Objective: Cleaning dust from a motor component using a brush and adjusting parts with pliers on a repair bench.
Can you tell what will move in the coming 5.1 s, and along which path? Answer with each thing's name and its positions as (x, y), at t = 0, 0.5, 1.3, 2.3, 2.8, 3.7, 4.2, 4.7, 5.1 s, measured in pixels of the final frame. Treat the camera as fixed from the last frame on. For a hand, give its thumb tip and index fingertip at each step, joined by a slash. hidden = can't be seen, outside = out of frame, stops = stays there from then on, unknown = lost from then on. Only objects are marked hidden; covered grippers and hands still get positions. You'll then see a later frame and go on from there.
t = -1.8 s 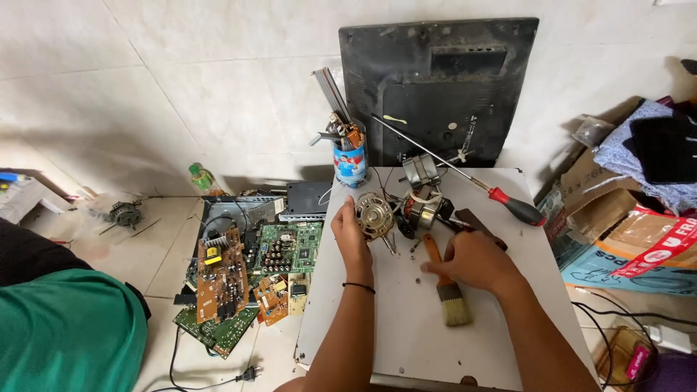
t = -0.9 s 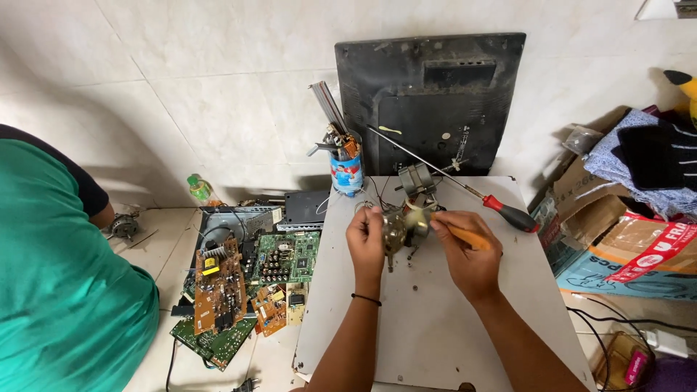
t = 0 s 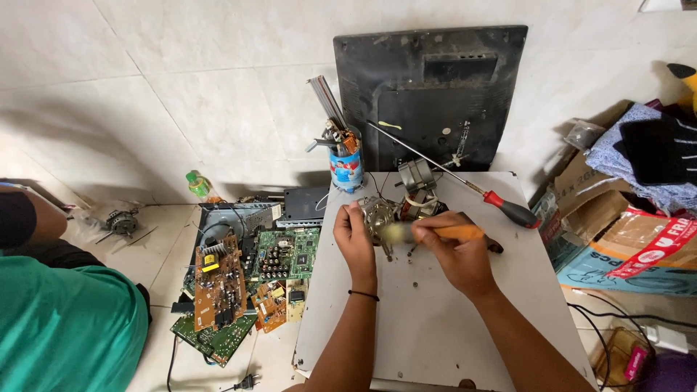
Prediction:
round metal motor housing: (378, 220) (379, 224) (388, 224) (382, 223) (384, 226) (386, 229) (391, 235) (403, 215) (392, 231)
orange-handled paintbrush: (429, 233) (450, 219) (436, 236) (443, 228) (440, 226) (424, 238) (437, 251) (437, 246) (468, 225)
left hand: (352, 204)/(361, 226) (352, 202)/(362, 222) (363, 203)/(372, 225) (357, 201)/(364, 227) (364, 201)/(372, 225) (364, 205)/(369, 226) (371, 205)/(380, 222) (415, 213)/(402, 192) (379, 202)/(381, 219)
right hand: (417, 230)/(414, 224) (450, 211)/(447, 210) (420, 233)/(414, 236) (429, 222)/(423, 218) (427, 225)/(419, 218) (405, 242)/(399, 241) (414, 235)/(411, 241) (412, 237)/(417, 242) (479, 202)/(452, 206)

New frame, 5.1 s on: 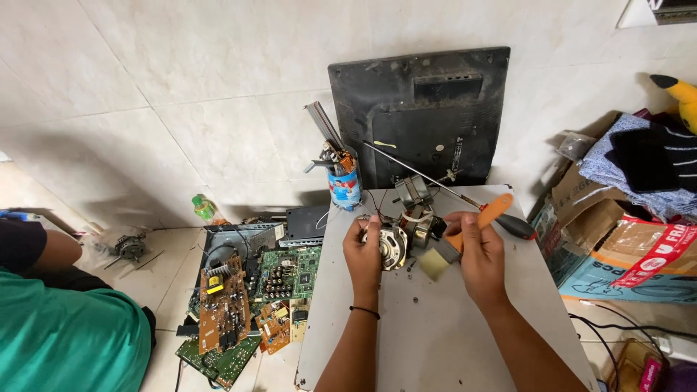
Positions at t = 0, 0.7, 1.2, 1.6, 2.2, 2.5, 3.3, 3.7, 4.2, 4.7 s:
round metal motor housing: (390, 246) (390, 247) (369, 237) (366, 236) (367, 238) (365, 237) (392, 247) (405, 232) (395, 232) (393, 234)
orange-handled paintbrush: (463, 237) (461, 234) (426, 256) (424, 258) (414, 261) (413, 262) (429, 250) (443, 246) (474, 229) (452, 237)
left hand: (376, 218)/(379, 235) (366, 219)/(374, 241) (343, 224)/(358, 222) (338, 218)/(343, 220) (337, 215)/(347, 215) (335, 220)/(346, 218) (365, 216)/(389, 220) (439, 267)/(399, 206) (405, 251)/(390, 209) (410, 241)/(393, 218)
right hand: (471, 215)/(447, 219) (451, 224)/(442, 222) (404, 258)/(398, 249) (401, 261)/(395, 249) (401, 264)/(394, 257) (402, 262)/(396, 256) (406, 256)/(404, 256) (420, 245)/(416, 256) (477, 211)/(448, 236) (437, 227)/(422, 232)

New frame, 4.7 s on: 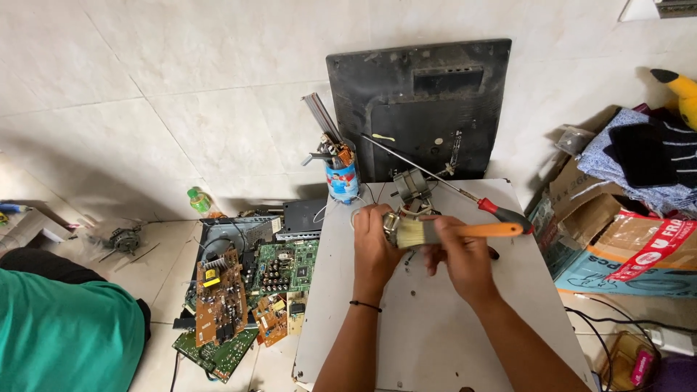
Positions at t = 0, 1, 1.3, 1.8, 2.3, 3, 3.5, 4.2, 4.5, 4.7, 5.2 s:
round metal motor housing: (393, 228) (388, 237) (391, 239) (392, 243) (389, 243) (375, 241) (362, 233) (370, 230) (373, 233) (381, 237) (391, 241)
orange-handled paintbrush: (453, 231) (418, 256) (430, 243) (425, 263) (426, 256) (454, 246) (403, 316) stops
folded dark brown sandpaper: (492, 253) (492, 253) (492, 253) (492, 253) (492, 253) (492, 253) (492, 253) (471, 231) (469, 200) (397, 222) (367, 234)
left hand: (410, 235)/(394, 212) (368, 213)/(399, 209) (372, 216)/(394, 218) (382, 209)/(398, 220) (374, 214)/(388, 219) (354, 220)/(397, 218) (340, 216)/(379, 209) (352, 205)/(370, 212) (356, 206)/(376, 212) (363, 213)/(376, 222) (378, 218)/(385, 228)
right hand: (438, 221)/(422, 226) (407, 246)/(401, 229) (418, 237)/(414, 224) (394, 261)/(389, 251) (407, 247)/(403, 230) (446, 224)/(433, 238) (377, 300)/(404, 306) (465, 244)/(469, 230) (485, 217)/(487, 210) (429, 237)/(416, 217) (395, 258)/(384, 236)

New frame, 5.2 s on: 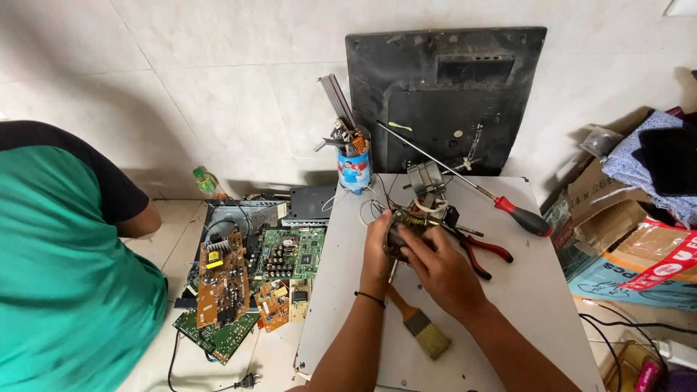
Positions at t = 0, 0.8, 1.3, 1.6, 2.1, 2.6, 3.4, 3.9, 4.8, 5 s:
folded dark brown sandpaper: (403, 233) (424, 229) (417, 245) (445, 213) (437, 225) (407, 232) (410, 237) (426, 232) (420, 235) (413, 232)
left hand: (390, 210)/(397, 221) (392, 214)/(405, 222) (397, 223)/(402, 215) (381, 204)/(400, 221) (377, 209)/(400, 222) (388, 214)/(398, 216) (390, 215)/(396, 224) (382, 207)/(402, 226) (394, 216)/(399, 225) (395, 204)/(413, 235)
right hand: (407, 253)/(397, 230) (420, 240)/(407, 224) (414, 254)/(396, 244) (457, 223)/(442, 215) (442, 225)/(431, 222) (415, 244)/(408, 228) (409, 247)/(398, 240) (428, 234)/(421, 229) (420, 244)/(409, 231) (411, 248)/(405, 243)

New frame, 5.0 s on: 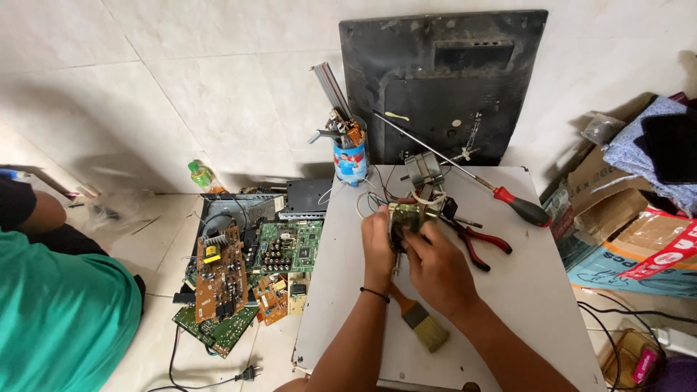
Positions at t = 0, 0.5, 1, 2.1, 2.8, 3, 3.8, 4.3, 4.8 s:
folded dark brown sandpaper: (407, 225) (416, 225) (413, 231) (436, 228) (416, 238) (425, 231) (428, 224) (418, 233) (412, 223)
left hand: (388, 196)/(407, 228) (389, 209)/(396, 219) (377, 204)/(397, 234) (381, 212)/(392, 215) (391, 206)/(397, 237) (396, 199)/(414, 232) (397, 193)/(407, 231) (400, 200)/(399, 237) (398, 199)/(405, 229)
right hand: (406, 241)/(400, 235) (422, 232)/(411, 223) (413, 246)/(410, 254) (425, 231)/(419, 218) (406, 249)/(397, 251) (423, 236)/(417, 228) (431, 224)/(425, 212) (401, 238)/(393, 227) (424, 232)/(415, 220)

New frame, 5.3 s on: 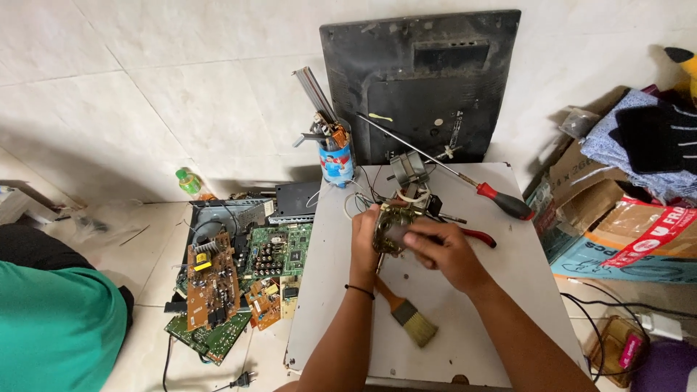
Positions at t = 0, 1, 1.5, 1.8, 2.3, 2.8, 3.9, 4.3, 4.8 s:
round metal motor housing: (392, 230) (390, 231) (388, 228) (391, 228) (398, 229) (398, 230) (399, 231) (414, 213) (375, 210)
folded dark brown sandpaper: (405, 232) (411, 211) (401, 232) (397, 230) (409, 241) (400, 240) (430, 220) (442, 213) (410, 216)
left hand: (376, 197)/(388, 229) (369, 200)/(378, 214) (377, 200)/(384, 213) (384, 203)/(397, 219) (391, 209)/(400, 236) (389, 212)/(391, 240) (373, 204)/(411, 210) (439, 252)/(408, 180) (355, 201)/(382, 179)
right hand: (408, 237)/(399, 238) (416, 223)/(410, 201) (393, 238)/(391, 217) (398, 238)/(396, 225) (402, 238)/(400, 239) (397, 238)/(401, 243) (420, 220)/(427, 238) (429, 217)/(431, 241) (412, 219)/(407, 212)

